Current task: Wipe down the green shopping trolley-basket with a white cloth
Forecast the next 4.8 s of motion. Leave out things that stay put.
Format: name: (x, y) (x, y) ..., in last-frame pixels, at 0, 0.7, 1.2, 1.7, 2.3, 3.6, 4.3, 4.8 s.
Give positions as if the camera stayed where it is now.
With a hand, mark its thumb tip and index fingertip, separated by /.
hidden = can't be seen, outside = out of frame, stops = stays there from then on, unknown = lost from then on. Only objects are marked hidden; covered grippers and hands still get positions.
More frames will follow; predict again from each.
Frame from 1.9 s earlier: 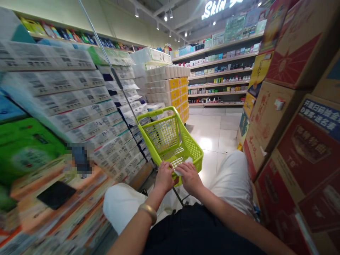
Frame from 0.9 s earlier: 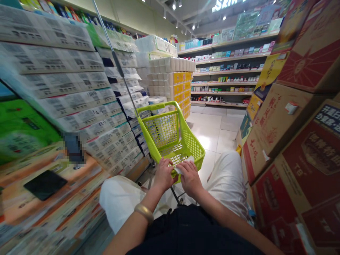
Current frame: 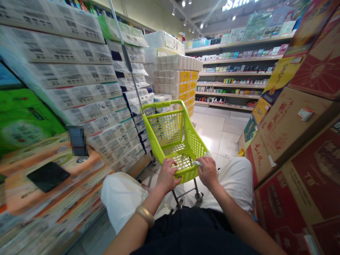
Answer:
green shopping trolley: (175, 140) (175, 140) (174, 140) (175, 141) (178, 144) (185, 146) stops
white cloth: (201, 160) (191, 165) (201, 160) (200, 165) (201, 171) (200, 169) (192, 162) (195, 158)
left hand: (180, 177)/(179, 175) (181, 176)/(180, 174) (180, 177)/(179, 175) (179, 180)/(177, 177) (178, 184)/(176, 179) (186, 187)/(186, 175) (180, 186)/(182, 175) (177, 185)/(178, 181)
right hand: (199, 166)/(194, 163) (190, 172)/(185, 166) (200, 166)/(195, 162) (199, 171)/(193, 166) (200, 177)/(194, 171) (201, 179)/(194, 172) (188, 169)/(183, 167) (190, 162)/(186, 158)

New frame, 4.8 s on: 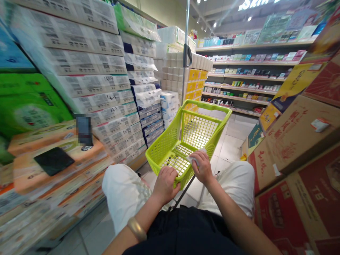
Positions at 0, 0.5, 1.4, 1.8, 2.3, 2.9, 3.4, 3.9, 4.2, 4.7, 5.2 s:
white cloth: (197, 158) (189, 165) (184, 169) (186, 164) (191, 159) (187, 163) (191, 159) (191, 159) (188, 161) (186, 163) (184, 163)
left hand: (177, 183)/(178, 179) (177, 183)/(178, 179) (178, 181)/(177, 177) (179, 182)/(177, 177) (178, 181)/(176, 178) (179, 180)/(176, 177) (178, 180)/(177, 177) (177, 180)/(175, 177) (176, 180)/(175, 178) (177, 180)/(175, 177) (174, 178)/(172, 176)
right hand: (192, 161)/(188, 158) (184, 167)/(180, 165) (178, 173)/(178, 175) (181, 168)/(180, 172) (184, 164)/(183, 168) (180, 168)/(179, 171) (183, 165)/(182, 167) (183, 164)/(182, 166) (182, 166)/(181, 168) (181, 167)/(180, 170) (178, 167)/(177, 169)

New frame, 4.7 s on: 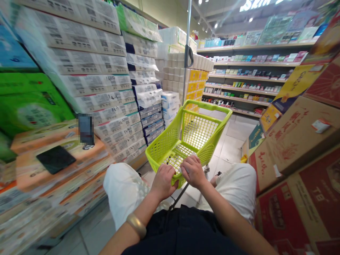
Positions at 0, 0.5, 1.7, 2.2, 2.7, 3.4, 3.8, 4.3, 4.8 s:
white cloth: (187, 163) (185, 163) (183, 165) (180, 167) (187, 162) (183, 164) (187, 160) (192, 155) (196, 153)
right hand: (182, 167)/(180, 169) (179, 167)/(178, 169) (177, 169)/(176, 170) (174, 171)/(173, 172) (177, 169)/(176, 170) (178, 169)/(176, 170) (178, 166)/(176, 168) (183, 162)/(180, 163) (188, 156)/(185, 158)

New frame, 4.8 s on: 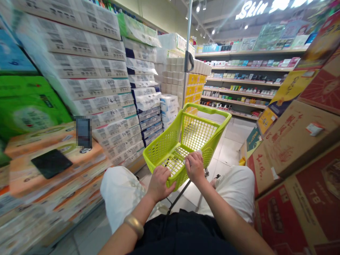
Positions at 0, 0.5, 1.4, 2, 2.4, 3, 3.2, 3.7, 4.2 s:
white cloth: (194, 156) (193, 157) (186, 162) (183, 164) (193, 157) (190, 157) (188, 156) (184, 158) (182, 157)
left hand: (174, 181)/(171, 179) (173, 181)/(170, 179) (173, 180)/(170, 180) (172, 180)/(170, 178) (175, 182)/(172, 179) (170, 175)/(166, 180) (162, 173)/(159, 180) (172, 167)/(174, 157) (170, 167)/(170, 166)
right hand: (187, 159)/(184, 161) (187, 158)/(185, 160) (175, 172)/(173, 172) (173, 173)/(172, 172) (186, 161)/(183, 163) (184, 160)/(182, 161) (178, 163)/(176, 164) (173, 164)/(172, 165) (175, 163)/(174, 163)

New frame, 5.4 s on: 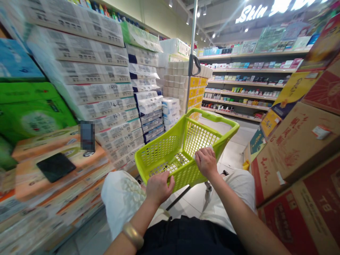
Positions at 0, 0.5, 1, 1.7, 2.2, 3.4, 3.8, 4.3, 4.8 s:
white cloth: (205, 151) (198, 154) (189, 161) (205, 151) (198, 154) (200, 152) (186, 161) (180, 165) (184, 162)
right hand: (196, 154)/(194, 157) (190, 158)/(189, 161) (185, 162)/(184, 164) (195, 154)/(194, 156) (190, 157)/(189, 159) (192, 155)/(191, 158) (182, 163)/(182, 165) (176, 167)/(176, 169) (174, 169)/(174, 170)

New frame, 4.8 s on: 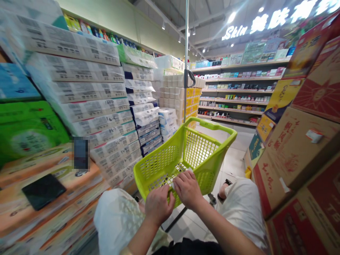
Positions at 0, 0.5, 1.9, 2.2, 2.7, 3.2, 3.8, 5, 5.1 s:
white cloth: (184, 175) (184, 175) (200, 165) (182, 177) (182, 177) (181, 179) (185, 176) (199, 166) (192, 170)
right hand: (174, 183)/(174, 185) (175, 182)/(175, 184) (189, 170)/(187, 173) (175, 183)/(175, 184) (175, 184)/(174, 184) (175, 184)/(174, 185) (180, 179)/(179, 181) (189, 172)/(186, 173) (182, 178)/(179, 179)

